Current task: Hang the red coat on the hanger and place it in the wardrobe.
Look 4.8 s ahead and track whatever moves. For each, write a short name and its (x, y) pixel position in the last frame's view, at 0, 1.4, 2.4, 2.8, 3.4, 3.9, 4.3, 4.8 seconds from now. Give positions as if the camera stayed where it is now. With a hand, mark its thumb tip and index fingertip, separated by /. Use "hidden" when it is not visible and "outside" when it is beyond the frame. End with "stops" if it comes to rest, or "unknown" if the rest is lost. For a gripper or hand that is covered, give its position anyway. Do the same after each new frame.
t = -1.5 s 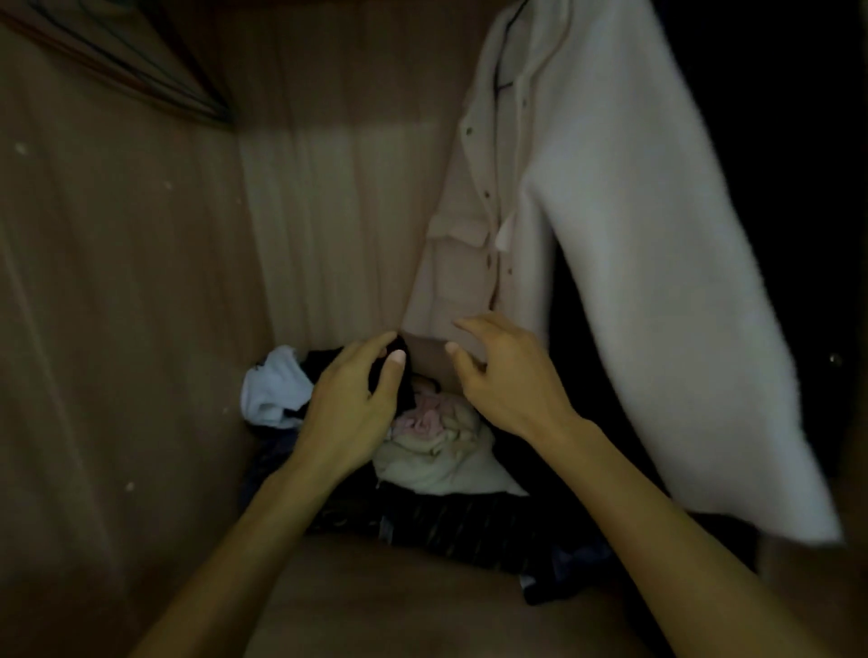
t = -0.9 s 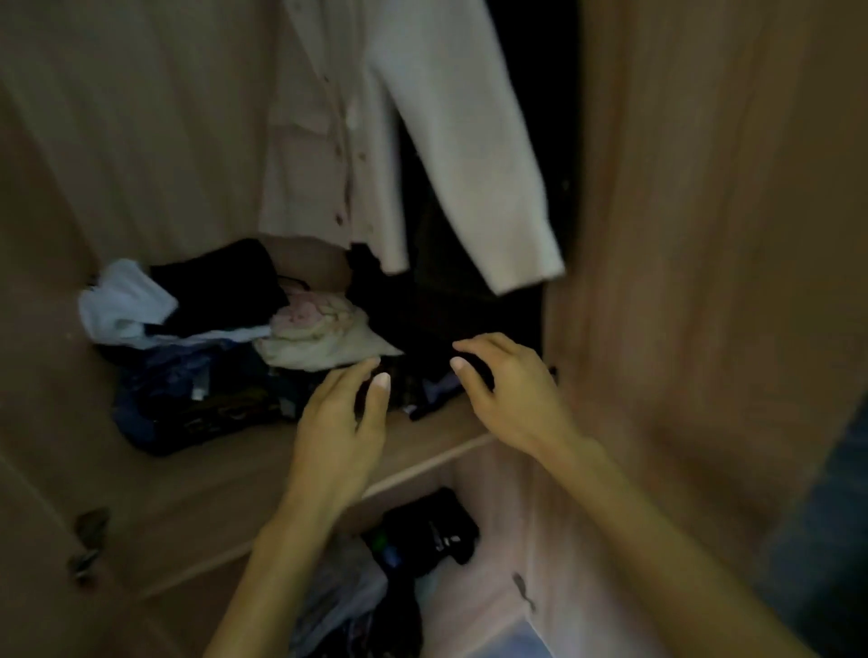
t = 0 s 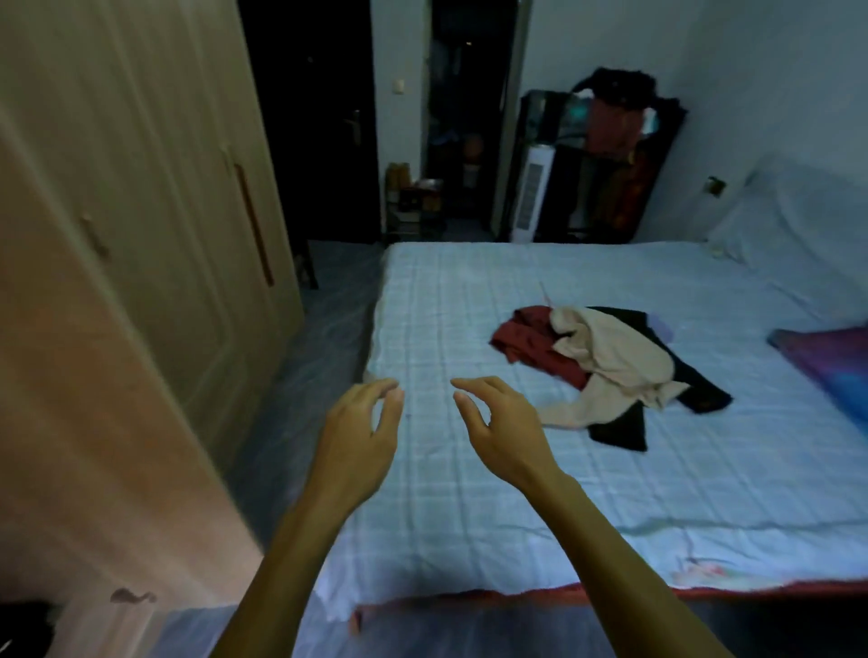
red coat with black dashes: (534, 345) (534, 345) (534, 345) (529, 352) (540, 315) (503, 336) (515, 395) (515, 395)
red wire hanger: hidden (545, 307) (545, 307) (538, 318) (557, 263) (593, 291) (618, 332) (648, 373)
left hand: (396, 390)/(398, 383) (610, 301)/(607, 305) (525, 320)/(503, 312) (528, 329)/(520, 329) (540, 281)/(541, 278) (561, 331)/(560, 324) (600, 362)/(589, 365) (611, 367)/(608, 370)
right hand: (457, 393)/(450, 382) (636, 306)/(628, 308) (542, 304)/(552, 292) (538, 316)/(546, 307) (553, 253)/(562, 242) (589, 275)/(605, 262) (619, 311)/(633, 308) (619, 363)/(606, 356)

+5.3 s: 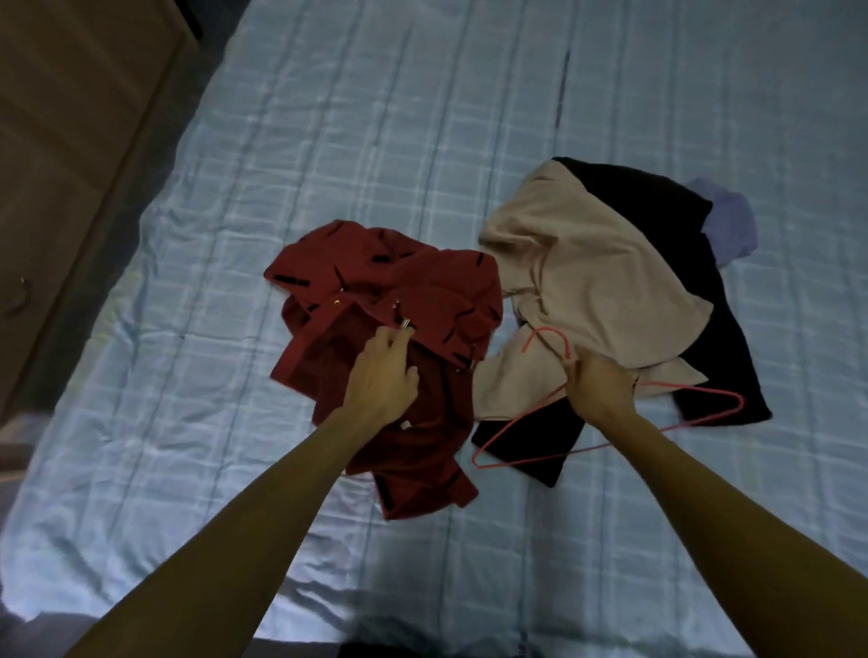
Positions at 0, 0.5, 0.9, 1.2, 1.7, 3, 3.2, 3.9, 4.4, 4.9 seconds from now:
red coat with black dashes: (380, 332) (391, 349) (393, 351) (384, 322) (434, 127) (583, 243) (509, 222) (496, 343) (450, 365) (475, 363)
left hand: (414, 366)/(409, 328) (445, 310)/(434, 314) (464, 191)/(439, 185) (371, 128)/(356, 141) unknown
right hand: (569, 358)/(578, 358) (474, 356)/(489, 314) (465, 214)/(461, 187) outside unknown

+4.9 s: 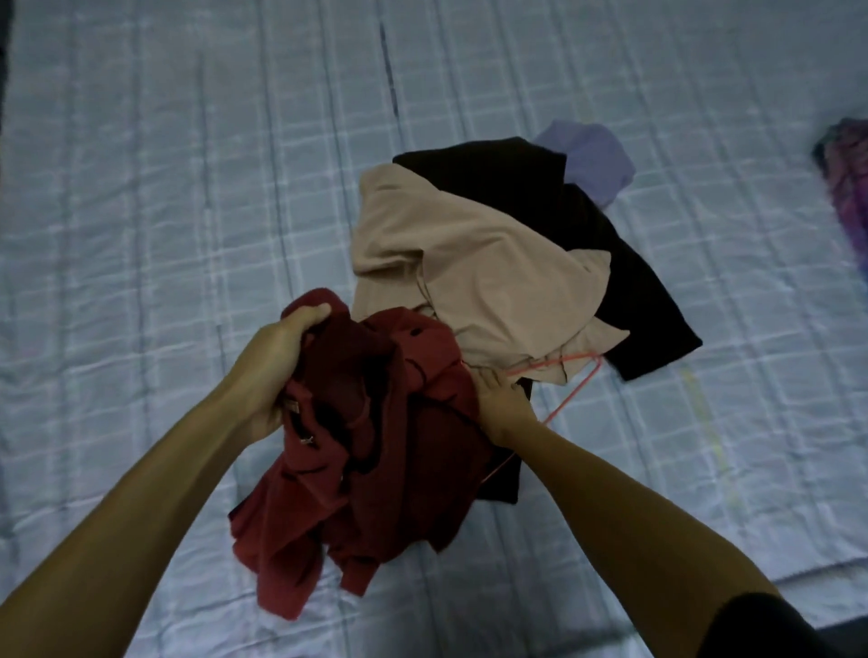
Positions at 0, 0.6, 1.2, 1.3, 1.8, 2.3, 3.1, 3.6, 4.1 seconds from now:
red coat with black dashes: (364, 441) (364, 474) (314, 649) outside outside outside outside outside (104, 585)
red wire hanger: (522, 396) (587, 450) (682, 551) (721, 616) (755, 607) outside hidden hidden hidden
left hand: (332, 308)/(352, 330) (324, 329)/(326, 349) outside outside unknown
right hand: (481, 416)/(475, 368) (542, 389)/(540, 398) (826, 397)/(795, 477) outside outside/(832, 447) unknown

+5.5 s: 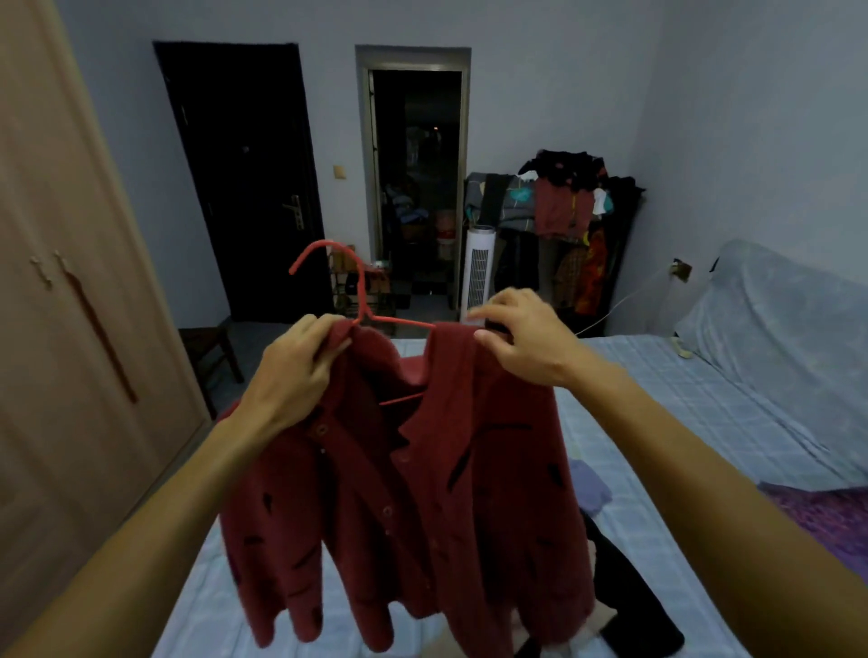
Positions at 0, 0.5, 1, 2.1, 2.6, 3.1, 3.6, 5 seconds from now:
red coat with black dashes: (414, 482) (410, 452) (442, 457) (412, 411) (432, 451) (344, 494) outside hidden
red wire hanger: (387, 364) (416, 313) (417, 327) (409, 287) (413, 315) (310, 365) outside hidden
left hand: (346, 338)/(350, 325) (352, 322)/(340, 309) (350, 304)/(337, 319) (347, 262)/(345, 255) (313, 285)/(316, 292) (190, 350)/(187, 327) unknown
right hand: (475, 334)/(467, 322) (518, 288)/(520, 298) (513, 294)/(503, 295) (510, 252)/(504, 248) (483, 291)/(483, 287) (391, 314)/(387, 316) outside unknown

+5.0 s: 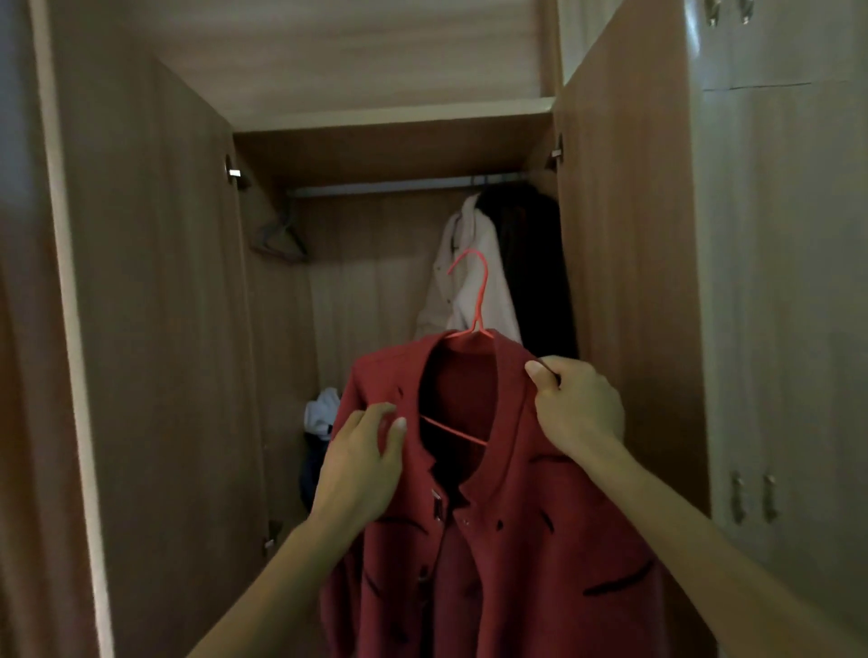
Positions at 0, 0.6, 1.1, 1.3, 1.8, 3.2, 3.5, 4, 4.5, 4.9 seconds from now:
red coat with black dashes: (481, 516) (440, 373) (442, 302) (445, 286) (461, 260) (462, 369) stops
red wire hanger: (465, 383) (393, 305) (406, 251) (418, 244) (437, 227) (436, 241) (436, 241) hidden hidden hidden
left hand: (401, 420)/(397, 408) (384, 329)/(387, 321) (397, 264)/(399, 256) (409, 243)/(410, 238) (434, 229)/(435, 226) (406, 283)/(408, 282) (392, 326)/(390, 324) (380, 394)/(382, 387) (415, 470)/(422, 461) (634, 608)/(647, 594)
right hand: (535, 358)/(536, 388) (459, 290)/(463, 314) (456, 226)/(458, 241) (457, 214)/(462, 227) (465, 196)/(472, 200) (416, 276)/(420, 279) (401, 320)/(399, 313) (399, 390)/(401, 384) (456, 476)/(457, 475) (684, 626)/(677, 612)

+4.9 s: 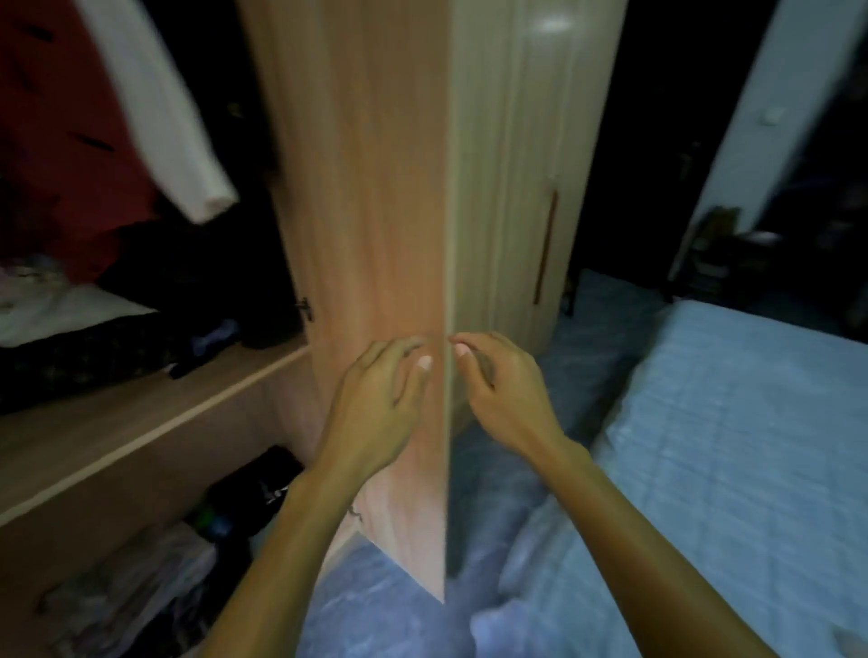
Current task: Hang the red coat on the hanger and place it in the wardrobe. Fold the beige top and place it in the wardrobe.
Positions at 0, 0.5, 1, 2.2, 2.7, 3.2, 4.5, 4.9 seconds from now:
left hand: (425, 358)/(424, 339) (854, 475)/(842, 460) outside outside outside outside outside outside
right hand: (461, 351)/(448, 343) outside outside outside outside outside outside outside

